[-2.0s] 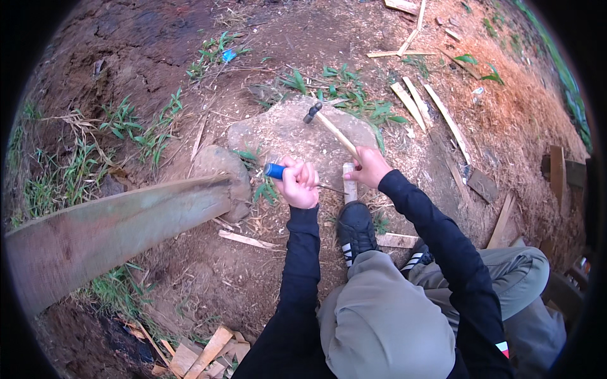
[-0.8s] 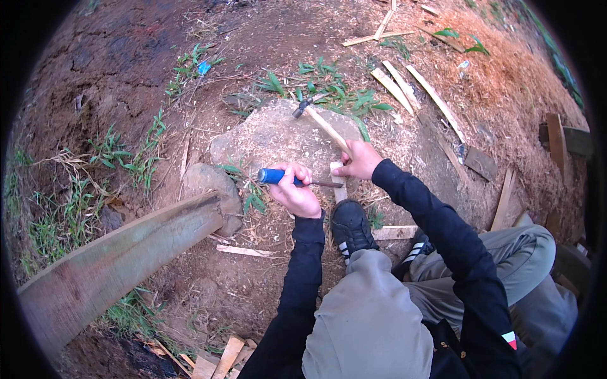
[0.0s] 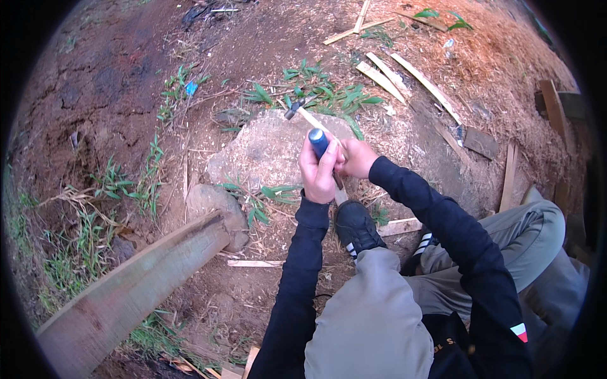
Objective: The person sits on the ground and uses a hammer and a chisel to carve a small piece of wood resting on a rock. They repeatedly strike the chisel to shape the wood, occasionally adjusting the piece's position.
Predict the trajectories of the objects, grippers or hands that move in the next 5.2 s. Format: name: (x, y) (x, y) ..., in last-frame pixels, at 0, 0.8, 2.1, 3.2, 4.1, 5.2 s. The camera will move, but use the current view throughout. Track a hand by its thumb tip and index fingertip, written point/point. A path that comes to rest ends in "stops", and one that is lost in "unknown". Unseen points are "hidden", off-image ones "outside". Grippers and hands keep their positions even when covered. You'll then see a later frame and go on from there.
wooden-handled ball-peen hammer: (316, 124) (317, 128) (333, 33) (328, 91) (303, 22) outside
blue-handled chisel: (326, 159) (309, 174) (333, 175) (322, 168) (320, 169) (331, 160)
left hand: (335, 144)/(329, 140) (302, 147)/(303, 163) (348, 160)/(339, 177) (338, 149)/(330, 169) (335, 149)/(328, 168) (350, 146)/(344, 164)
right hand: (337, 170)/(342, 158) (327, 173)/(339, 161) (412, 83)/(425, 87) (407, 134)/(430, 130) (398, 95)/(412, 96) (433, 44)/(444, 74)

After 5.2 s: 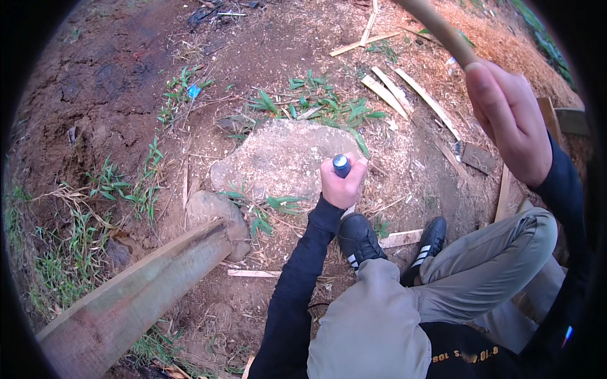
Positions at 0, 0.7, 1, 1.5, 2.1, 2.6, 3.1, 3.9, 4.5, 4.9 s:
wooden-handled ball-peen hammer: (438, 27) (383, 114) (347, 153) (295, 157) (345, 105) (325, 87) (316, 80) (371, 95) (450, 104) (446, 103)
blue-handled chisel: (343, 174) (349, 175) (337, 182) (304, 188) (314, 171) (314, 171) (312, 170) (374, 138) (427, 138) (421, 145)
small pale wood block: (356, 199) (356, 199) (352, 202) (336, 206) (334, 205) (334, 205) (334, 205) (334, 205) (322, 189) (332, 191)
left hand: (363, 161)/(355, 179) (364, 160)/(356, 177) (351, 162)/(343, 182) (306, 166)/(304, 183) (324, 148)/(316, 166) (325, 149)/(317, 166) (323, 148)/(317, 164) (402, 132)/(381, 135) (317, 201)/(315, 184) (345, 197)/(319, 187)
right hand: (463, 80)/(465, 104) (390, 148)/(401, 159) (350, 191)/(368, 184) (320, 190)/(326, 180) (387, 119)/(403, 124) (372, 99)/(385, 102) (369, 113)/(380, 111) (361, 177)/(373, 162) (421, 147)/(430, 136) (416, 153)/(432, 148)

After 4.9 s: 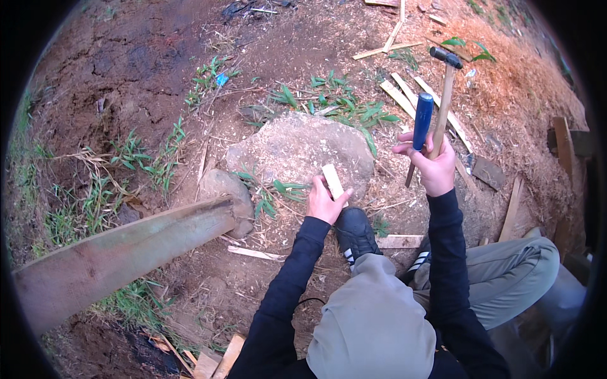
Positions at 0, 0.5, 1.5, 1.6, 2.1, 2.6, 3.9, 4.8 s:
wooden-handled ball-peen hammer: (445, 102) (409, 108) (420, 105) (421, 106) (398, 101) (361, 106) (385, 114) (369, 96)
blue-handled chisel: (418, 142) (389, 153) (395, 150) (396, 150) (374, 147) (325, 153) (335, 151) (337, 149)
left hand: (347, 191)/(323, 178) (340, 184)/(333, 162) (350, 183)/(337, 168) (350, 184)/(338, 170) (337, 158)/(332, 150) (332, 145)/(333, 141) (345, 149)/(342, 144) (344, 147)/(342, 142)
right hand: (413, 150)/(429, 145) (387, 156)/(401, 155) (392, 151)/(408, 151) (393, 151)/(409, 151) (366, 150)/(385, 146) (343, 166)/(354, 147) (434, 137)/(450, 138) (410, 110)/(424, 116)

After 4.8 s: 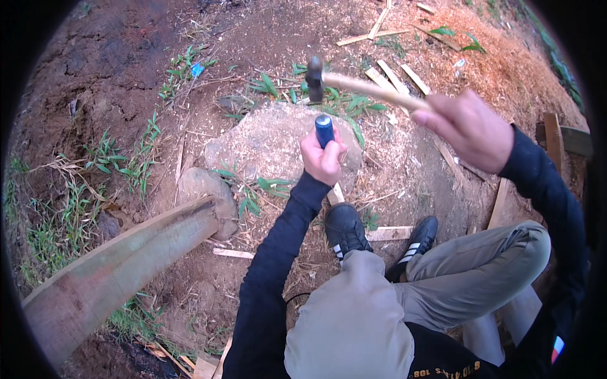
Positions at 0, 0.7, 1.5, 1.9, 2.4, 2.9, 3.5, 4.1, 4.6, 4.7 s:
wooden-handled ball-peen hammer: (372, 91) (387, 85) (391, 75) (385, 40) (379, 109) (384, 35) (402, 69) (400, 96) stops
blue-handled chisel: (327, 144) (318, 152) (324, 147) (327, 141) (329, 142) (332, 146) (325, 143) (340, 148) stops
left hand: (335, 141)/(333, 136) (328, 137)/(325, 143) (344, 132)/(337, 146) (347, 129)/(340, 142) (346, 128)/(339, 140) (351, 135)/(345, 144) (342, 129)/(336, 142) (362, 137)/(353, 152) (363, 142)/(353, 153) (360, 143)/(351, 154)
right hand: (419, 110)/(430, 115) (424, 115)/(433, 127) (431, 113)/(442, 127) (443, 84)/(451, 95) (432, 113)/(434, 110) (437, 79)/(448, 106) (443, 107)/(452, 127) (430, 126)/(434, 129) (433, 121)/(438, 129) (433, 122)/(438, 130)

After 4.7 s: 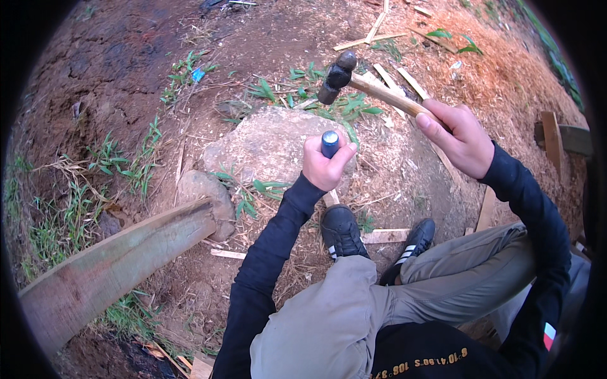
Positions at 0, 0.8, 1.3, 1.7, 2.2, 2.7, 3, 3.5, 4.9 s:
wooden-handled ball-peen hammer: (386, 95) (372, 70) (372, 72) (382, 61) (387, 60) (392, 46) (402, 49) (401, 54) (404, 70)
blue-handled chisel: (329, 152) (326, 145) (322, 146) (339, 137) (342, 137) (312, 161) (310, 167) (307, 173) (307, 179)
left hand: (351, 145)/(342, 156) (344, 136)/(336, 148) (339, 133)/(332, 143) (355, 123)/(348, 132) (360, 129)/(354, 139) (338, 162)/(319, 153) (327, 169)/(311, 160) (324, 171)/(308, 168) (329, 172)/(315, 167)
right hand: (419, 119)/(427, 128) (407, 99)/(417, 110) (407, 102)/(428, 124) (412, 86)/(431, 112) (418, 85)/(427, 107) (426, 76)/(428, 102) (432, 80)/(443, 109) (432, 83)/(446, 112) (435, 96)/(450, 127)

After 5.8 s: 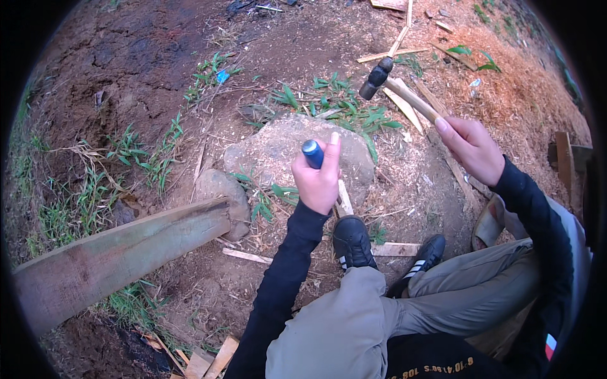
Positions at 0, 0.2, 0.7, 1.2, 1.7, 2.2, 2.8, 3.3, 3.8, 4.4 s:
wooden-handled ball-peen hammer: (411, 98) (409, 100) (407, 105) (400, 112) (405, 108) stops
blue-handled chisel: (320, 169) (327, 170) (338, 177) (343, 182) (341, 165) stops
left hand: (332, 139)/(327, 155) (345, 149)/(337, 166) (358, 170)/(345, 183) (363, 175)/(350, 187) (360, 159)/(347, 172) stops
right hand: (438, 122)/(450, 147) (437, 123)/(449, 147) (434, 125)/(446, 147) (430, 132)/(443, 148) (434, 128)/(446, 142) stops

